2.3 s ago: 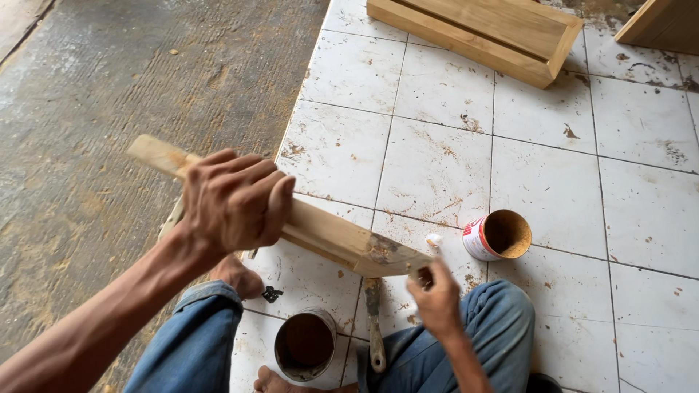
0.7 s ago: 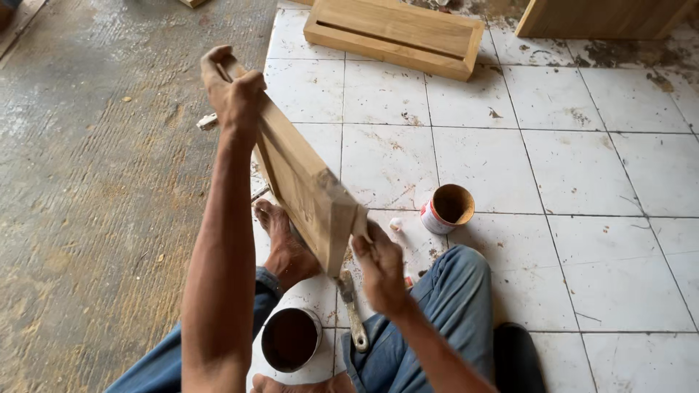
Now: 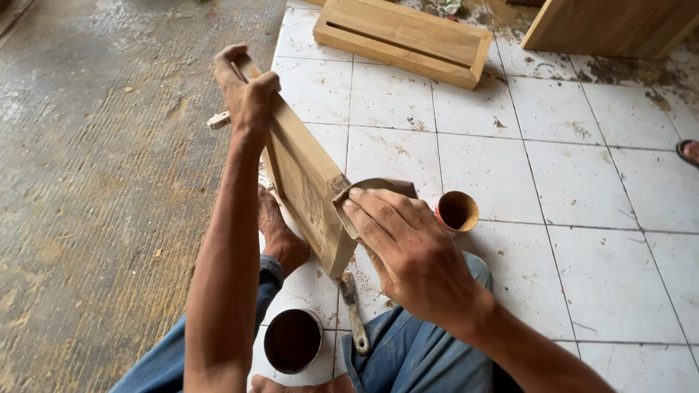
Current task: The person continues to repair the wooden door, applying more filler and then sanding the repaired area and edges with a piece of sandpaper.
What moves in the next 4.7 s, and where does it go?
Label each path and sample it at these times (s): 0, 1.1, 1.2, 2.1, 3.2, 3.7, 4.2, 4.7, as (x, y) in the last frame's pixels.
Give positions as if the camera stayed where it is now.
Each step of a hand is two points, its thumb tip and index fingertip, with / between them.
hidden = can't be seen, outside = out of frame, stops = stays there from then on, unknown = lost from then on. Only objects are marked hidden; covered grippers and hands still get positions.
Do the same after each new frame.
wooden cabinet door: (297, 175) (296, 175) (295, 176) (306, 172) (307, 179) (301, 170) (311, 170) (298, 168)
folded piece of sandpaper: (374, 196) (377, 195) (372, 192) (364, 183) (360, 196) (329, 168) (366, 191) (346, 159)
left hand: (272, 86)/(244, 46) (259, 81)/(230, 52) (266, 90)/(232, 51) (277, 88)/(234, 45) (277, 86)/(257, 92) (270, 79)/(233, 56) (280, 75)/(245, 55) (274, 79)/(246, 60)
right hand: (362, 231)/(343, 203) (369, 253)/(354, 201) (347, 252)/(340, 199) (351, 251)/(339, 187) (368, 260)/(348, 207) (334, 221)/(318, 164) (372, 262)/(353, 206) (343, 225)/(323, 166)

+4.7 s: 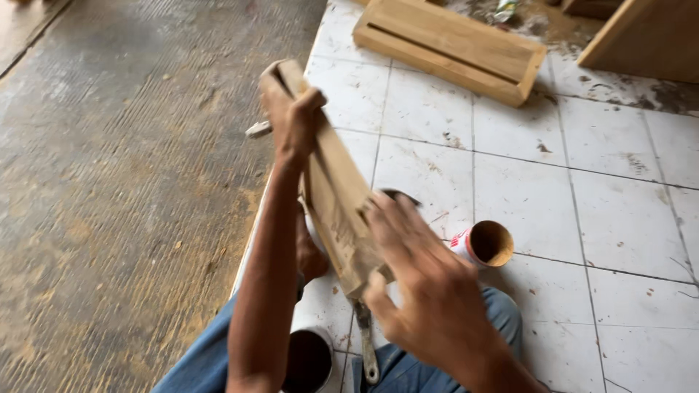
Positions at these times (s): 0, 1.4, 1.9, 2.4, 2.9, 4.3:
wooden cabinet door: (333, 191) (334, 189) (329, 199) (333, 218) (321, 180) (313, 192)
folded piece of sandpaper: (393, 203) (415, 251) (453, 312) (392, 312) (398, 295) (314, 186)
left hand: (320, 96)/(291, 72) (317, 104)/(290, 73) (307, 105)/(284, 77) (326, 171)/(345, 157) (387, 275)/(389, 225) (316, 222)/(337, 195)
right hand: (380, 275)/(367, 208) (418, 303)/(399, 264) (468, 339)/(451, 313) (365, 312)/(374, 288) (376, 285)/(378, 266) (337, 258)/(349, 280)

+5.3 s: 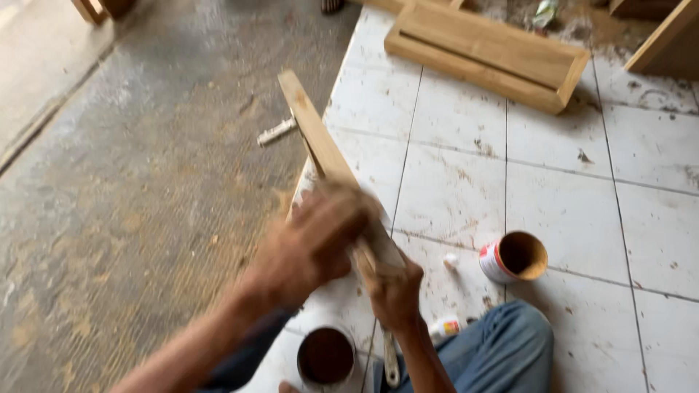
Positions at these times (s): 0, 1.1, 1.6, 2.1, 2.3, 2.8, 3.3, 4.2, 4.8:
wooden cabinet door: (336, 175) (333, 183) (340, 175) (337, 179) (341, 177) (342, 172) (334, 189) (339, 183) (333, 176)
folded piece of sandpaper: (347, 205) (332, 212) (342, 210) (349, 215) (338, 184) (353, 194) (370, 243) (363, 228) (356, 213)
left hand: (352, 236)/(365, 215) (318, 238)/(354, 232) (346, 251)/(368, 220) (353, 248)/(370, 236) (330, 196)/(358, 187) (336, 219)/(366, 197) (377, 282)/(403, 267) (352, 261)/(376, 240) (344, 229)/(368, 222)
right hand: (363, 254)/(370, 261) (366, 263)/(375, 274) (374, 268)/(390, 283) (371, 267)/(384, 288) (365, 256)/(373, 275) (376, 260)/(396, 287) (407, 250)/(382, 263) (369, 256)/(371, 244) (369, 259)/(378, 266)

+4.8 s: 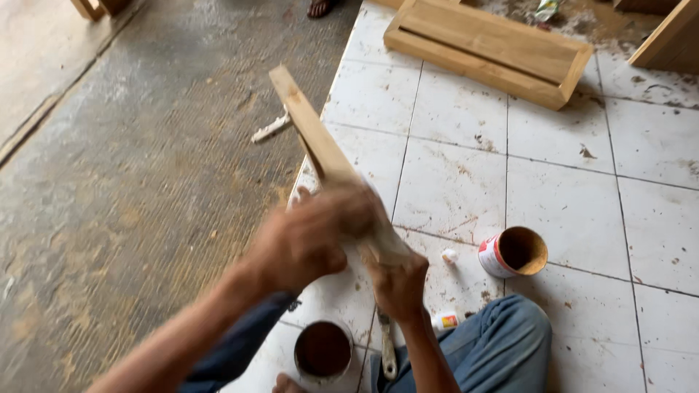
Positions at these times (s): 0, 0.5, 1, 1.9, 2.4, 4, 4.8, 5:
wooden cabinet door: (333, 169) (335, 170) (337, 175) (338, 173) (344, 168) (337, 181) (331, 170) (339, 186)
folded piece of sandpaper: (355, 205) (375, 220) (383, 227) (400, 205) (416, 224) hidden (360, 302) (360, 302)
left hand: (342, 222)/(367, 214) (344, 246)/(387, 211) (329, 239)/(397, 207) (380, 271)/(419, 193) (417, 291)/(447, 249) (387, 328)/(360, 315) (379, 246)/(390, 194) (422, 335)/(470, 312)
right hand: (369, 253)/(377, 261) (366, 254)/(375, 247) (372, 252)/(375, 265) (368, 247)/(374, 256) (379, 253)/(385, 272) (366, 242)/(370, 236) (387, 239)/(394, 247) (395, 240)/(404, 242)

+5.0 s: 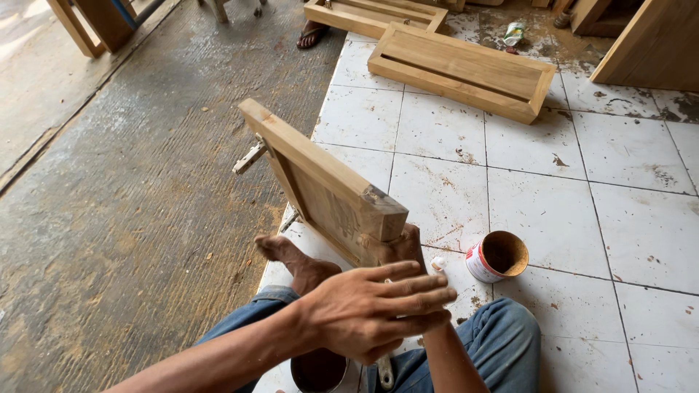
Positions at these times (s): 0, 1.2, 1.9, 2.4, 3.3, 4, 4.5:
putty knife with pale handle: (384, 369) (384, 369) (384, 369) (384, 369) (384, 369) (398, 323) (532, 256)
left hand: (401, 316)/(442, 293) (307, 161)/(286, 153) (311, 171)/(290, 159) stops
right hand: (380, 241)/(388, 243) (510, 250)/(504, 243) (499, 251)/(498, 256) (504, 257)/(500, 264) (506, 262)/(494, 258) (400, 329)/(400, 303) (519, 261)/(518, 265)

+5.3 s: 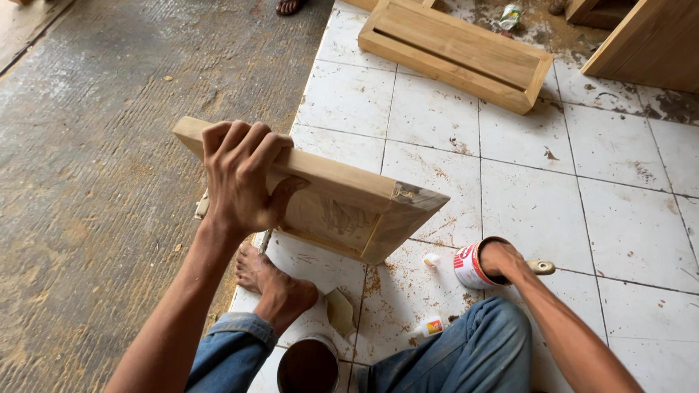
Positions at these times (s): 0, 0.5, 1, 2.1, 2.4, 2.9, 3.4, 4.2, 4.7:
putty knife with pale handle: (516, 265) (513, 266) (538, 270) (444, 211) (442, 211) (443, 194) (448, 194) (442, 187) (452, 186)
right hand: (485, 268)/(495, 263) (484, 254)/(510, 265) (512, 243)/(504, 239) (481, 197)/(400, 189) (478, 198)/(402, 192) (480, 192)/(399, 179) (483, 193)/(410, 186) (485, 187)/(404, 182) (494, 192)/(412, 185)

